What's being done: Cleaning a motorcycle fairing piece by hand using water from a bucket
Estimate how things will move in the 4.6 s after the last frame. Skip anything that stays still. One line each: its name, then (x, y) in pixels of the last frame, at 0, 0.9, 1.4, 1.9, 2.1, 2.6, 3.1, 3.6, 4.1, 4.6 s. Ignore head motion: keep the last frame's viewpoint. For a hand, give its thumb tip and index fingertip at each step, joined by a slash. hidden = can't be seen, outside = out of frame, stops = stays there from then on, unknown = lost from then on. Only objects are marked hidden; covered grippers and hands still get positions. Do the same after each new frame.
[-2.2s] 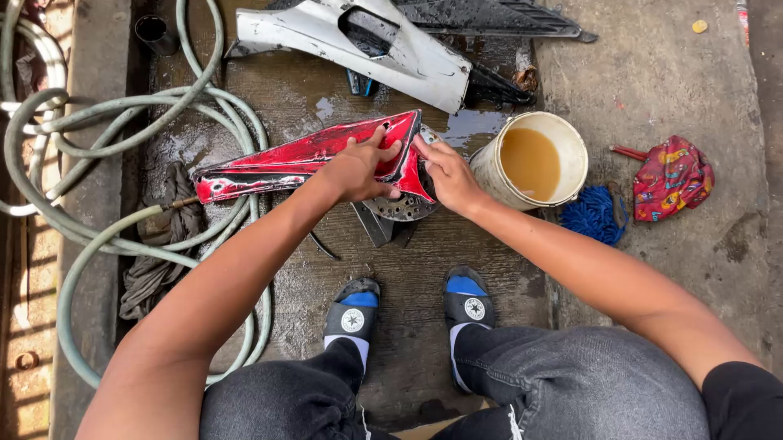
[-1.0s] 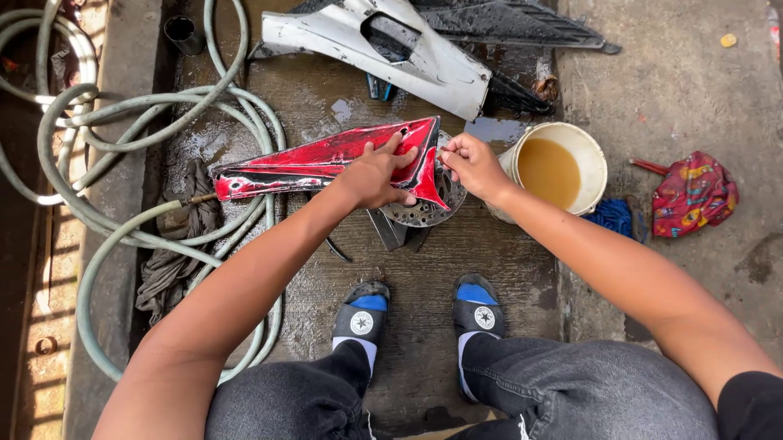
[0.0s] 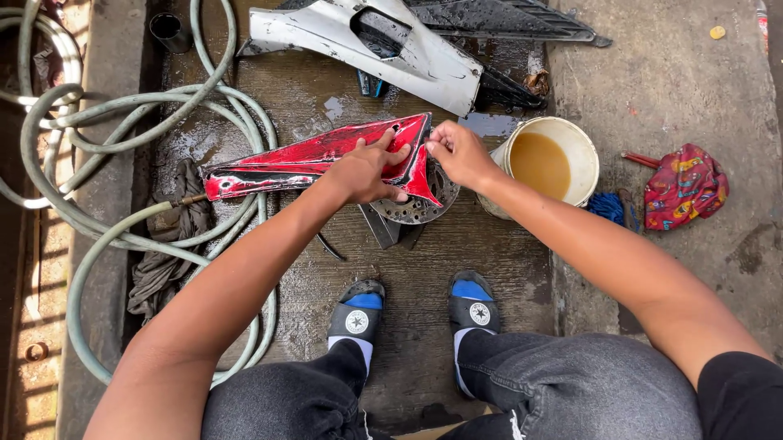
right hand: (433, 146)/(431, 146) (437, 144)/(434, 143) (424, 161)/(424, 160) (422, 161)/(418, 159) (425, 162)/(424, 158) (422, 177)/(421, 172) (423, 171)/(422, 167) (415, 171)/(412, 168) (415, 174)/(415, 172) (419, 175)/(418, 172)

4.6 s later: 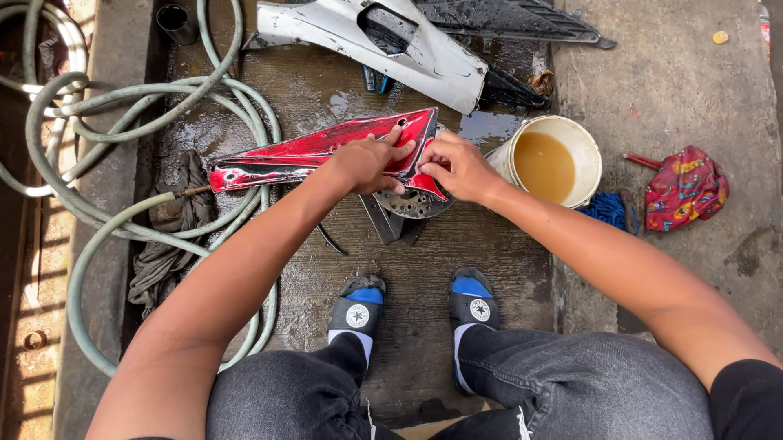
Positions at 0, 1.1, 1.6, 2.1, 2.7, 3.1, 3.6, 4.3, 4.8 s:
right hand: (423, 170)/(422, 167) (431, 182)/(431, 179) (445, 194)/(445, 193) (446, 197)/(445, 196) (440, 194)/(440, 194) (444, 196)/(444, 195) (444, 195)/(446, 195) (443, 192)/(444, 194) (439, 195)/(436, 198)

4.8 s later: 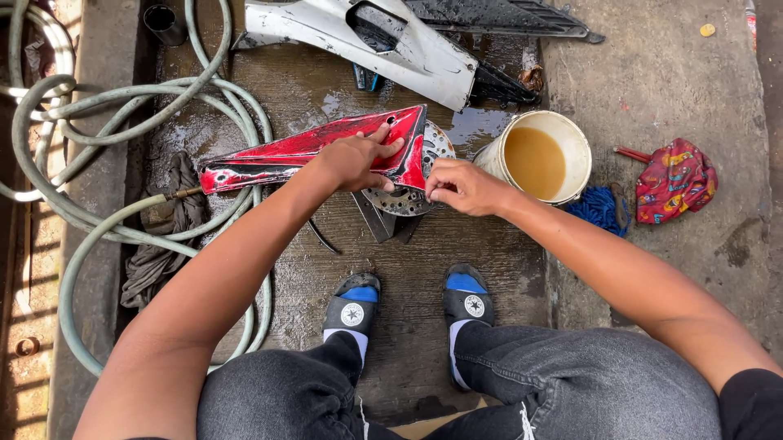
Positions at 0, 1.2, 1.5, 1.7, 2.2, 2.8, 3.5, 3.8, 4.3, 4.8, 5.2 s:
right hand: (433, 192)/(430, 196) (432, 196)/(428, 199) (434, 195)/(433, 194) (435, 195)/(435, 195) (435, 191)/(433, 193) (433, 195)/(432, 195) (433, 193)/(433, 192) (431, 192)/(432, 191) (422, 184)/(421, 181) (419, 190)/(422, 191) (417, 195)/(420, 188)

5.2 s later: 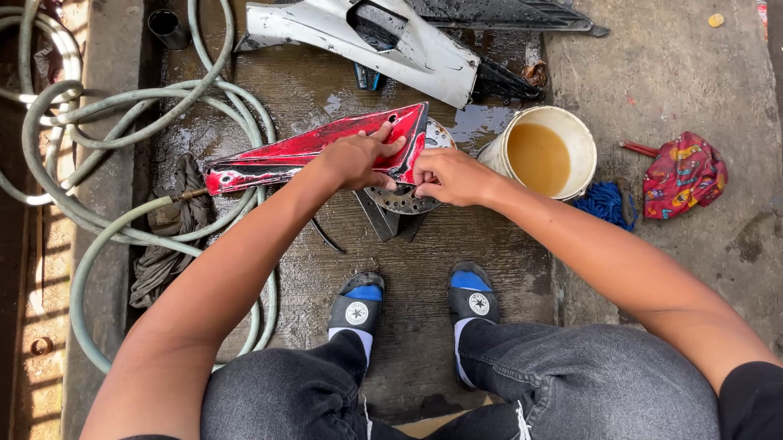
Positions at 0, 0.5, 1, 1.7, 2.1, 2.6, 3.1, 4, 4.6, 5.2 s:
right hand: (420, 195)/(423, 187) (426, 188)/(430, 187) (416, 176)/(418, 172) (407, 174)/(408, 173) (405, 178)/(407, 176) (406, 181)/(408, 177) (399, 176)/(400, 176) (408, 179)/(408, 176) stops

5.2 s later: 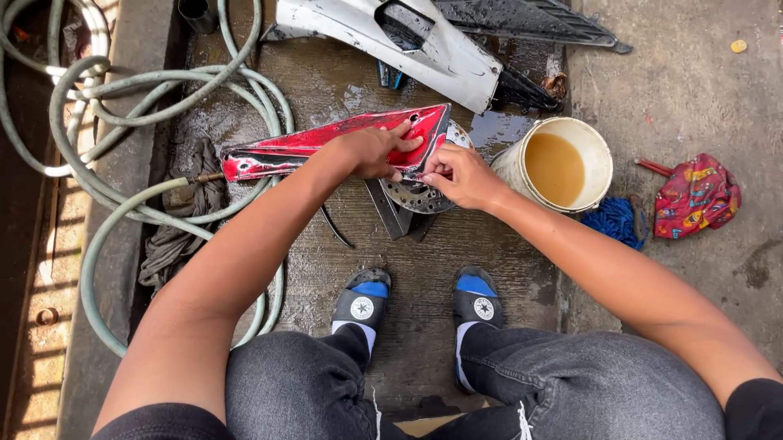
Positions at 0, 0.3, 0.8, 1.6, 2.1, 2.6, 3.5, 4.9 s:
left hand: (400, 180)/(423, 145) (400, 181)/(422, 145) (402, 183)/(422, 146) (409, 187)/(424, 152) (409, 186)/(422, 154) (407, 186)/(424, 151) (408, 185)/(422, 151) (415, 145)/(415, 153)
right hand: (428, 181)/(428, 177) (415, 179)/(418, 176) (423, 185)/(427, 181) (422, 181)/(422, 181) (420, 185)/(422, 181) (416, 183)/(417, 181) (427, 175)/(429, 172) (481, 121)/(466, 131)

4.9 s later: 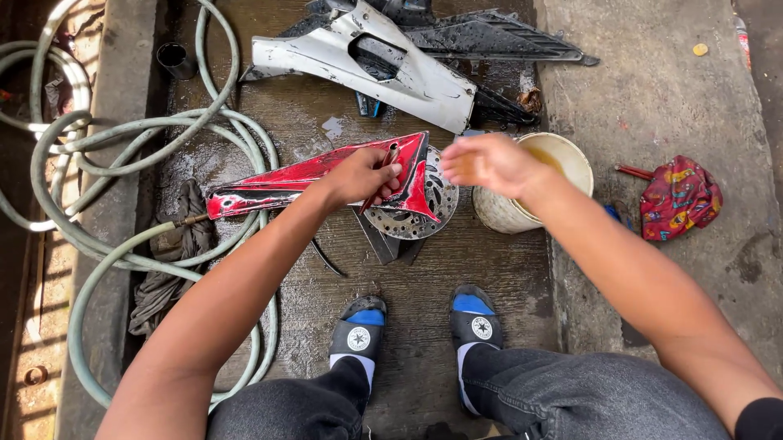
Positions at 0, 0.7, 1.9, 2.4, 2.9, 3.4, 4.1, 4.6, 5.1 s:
folded reddish-brown sandpaper: (379, 178) (385, 162) (418, 165) (423, 168) (459, 163) hidden hidden hidden hidden
left hand: (396, 169)/(397, 177) (394, 166)/(396, 173) (419, 151)/(426, 137) (432, 163)/(419, 158) (422, 163)/(414, 155) (401, 216)/(408, 159) stops
right hand: (459, 140)/(445, 151) (534, 172)/(533, 179) (529, 155)/(520, 166) (432, 154)/(425, 141) (448, 166)/(440, 139) (432, 197)/(412, 200) (445, 169)/(416, 168) (439, 178)/(410, 182) (437, 186)/(414, 190)

